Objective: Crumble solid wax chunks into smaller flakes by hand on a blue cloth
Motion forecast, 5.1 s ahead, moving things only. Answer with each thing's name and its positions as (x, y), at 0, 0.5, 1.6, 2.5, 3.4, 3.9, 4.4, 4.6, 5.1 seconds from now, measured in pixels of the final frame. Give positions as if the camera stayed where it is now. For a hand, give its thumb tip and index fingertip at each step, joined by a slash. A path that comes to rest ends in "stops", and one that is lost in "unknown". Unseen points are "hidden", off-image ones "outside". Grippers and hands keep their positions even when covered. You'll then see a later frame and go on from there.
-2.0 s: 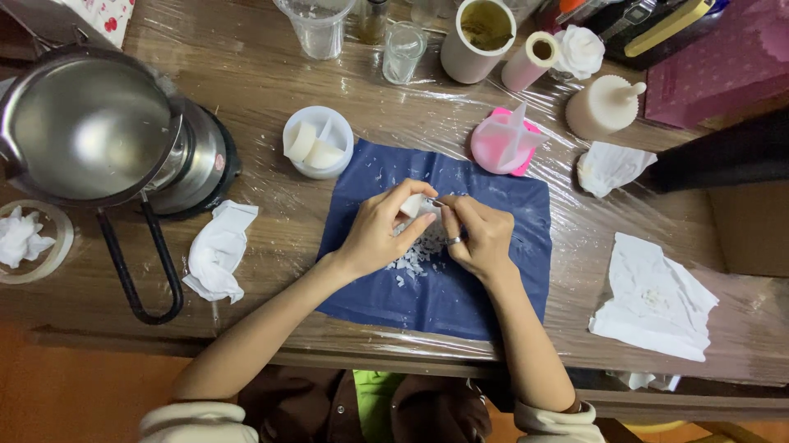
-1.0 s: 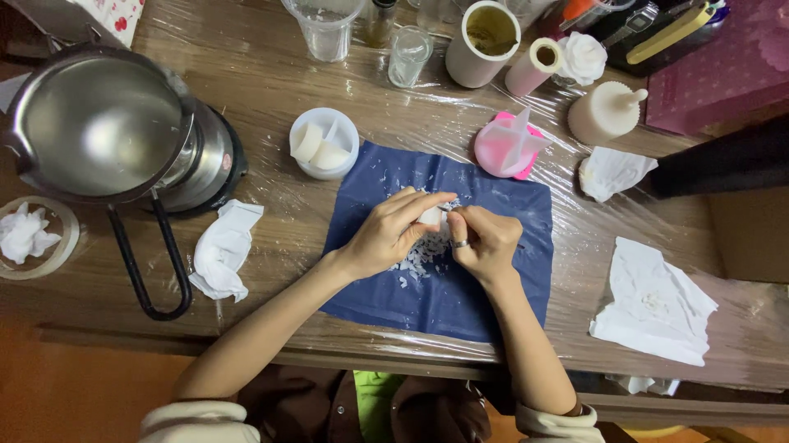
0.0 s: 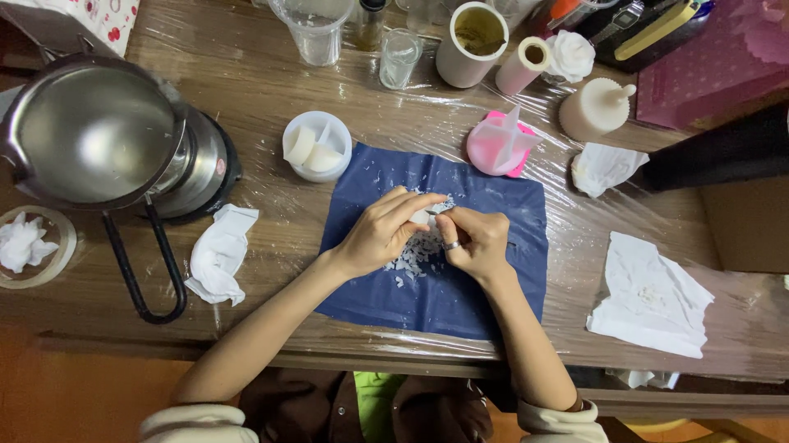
right hand: (440, 216)/(442, 234) (438, 218)/(439, 236) (454, 208)/(452, 221) (436, 224)/(439, 242) (453, 203)/(463, 224) (444, 210)/(451, 226) (442, 213)/(452, 233) stops

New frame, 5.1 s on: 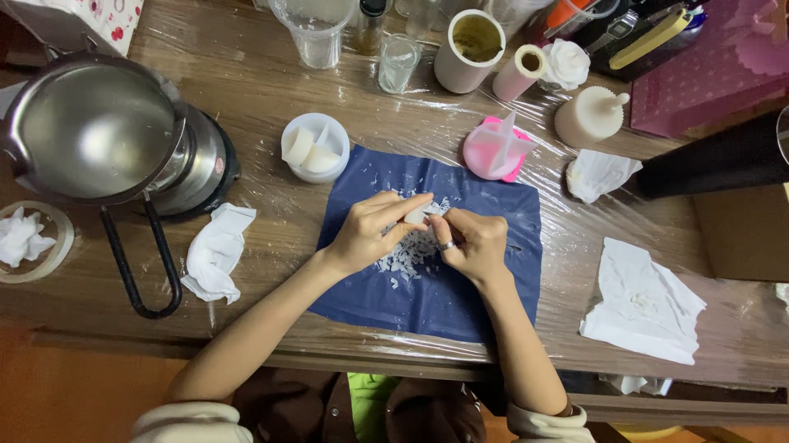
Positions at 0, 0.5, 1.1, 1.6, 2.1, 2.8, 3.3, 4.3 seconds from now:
thin metal scraping tool: (434, 215) hidden hidden hidden hidden hidden (453, 214) (445, 208)
left hand: (425, 223)/(432, 194) (428, 225)/(434, 196) (428, 224)/(434, 195) (421, 222)/(431, 197) (424, 222)/(429, 193) (423, 223)/(432, 196) (425, 220)/(435, 194) (421, 214)/(426, 179)

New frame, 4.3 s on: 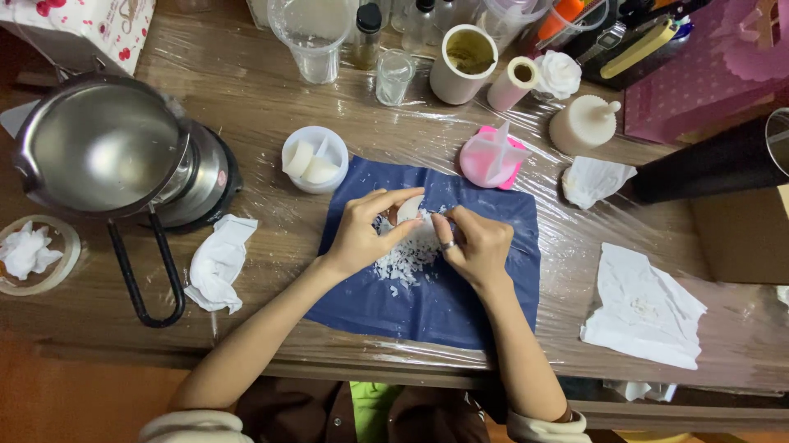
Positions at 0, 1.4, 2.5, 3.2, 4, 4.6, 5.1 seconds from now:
thin metal scraping tool: (441, 215) (431, 214) (427, 215) hidden hidden (427, 214) (413, 219)
left hand: (419, 222)/(423, 188) (409, 209)/(431, 193) (417, 216)/(431, 183) (424, 226)/(424, 195) (425, 221)/(427, 206) (424, 219)/(417, 187) (422, 219)/(427, 186)
right hand: (435, 217)/(451, 233) (435, 218)/(435, 224) (431, 219)/(430, 221) (424, 228)/(416, 223) (424, 229)/(418, 228) (434, 219)/(426, 215) (425, 226)/(419, 226)

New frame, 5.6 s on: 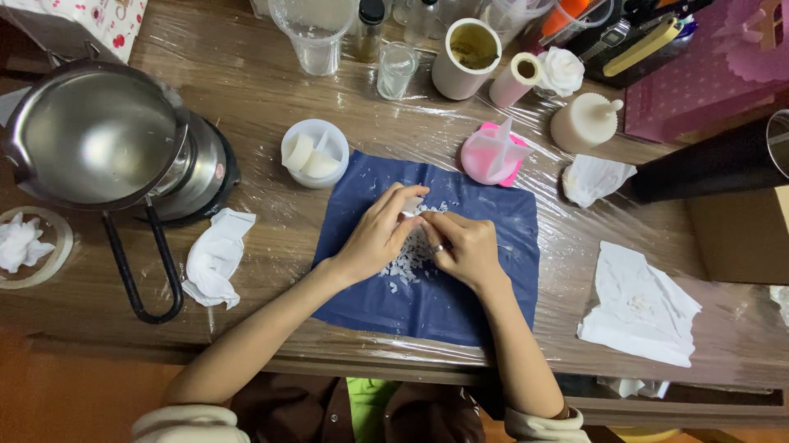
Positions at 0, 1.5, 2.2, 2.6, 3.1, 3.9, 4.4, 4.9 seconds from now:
white wax chunk: (411, 206) (412, 210) (406, 204) hidden hidden (404, 216) (394, 189) (402, 201)
thin metal scraping tool: hidden hidden (423, 207) (435, 214) (446, 228) (447, 221) (450, 207) (427, 210)
left hand: (421, 215)/(429, 188) (419, 212)/(423, 196) (417, 207)/(416, 203) (402, 197)/(406, 202) (399, 192)/(403, 194) (414, 215)/(429, 207) (402, 196)/(415, 179) (403, 197)/(414, 196)
right hand: (426, 225)/(420, 223) (426, 224)/(420, 225) (431, 217)/(429, 220) (427, 222)/(438, 225) (428, 233)/(454, 235) (430, 217)/(452, 228) (434, 211)/(453, 218) (431, 213)/(432, 215)

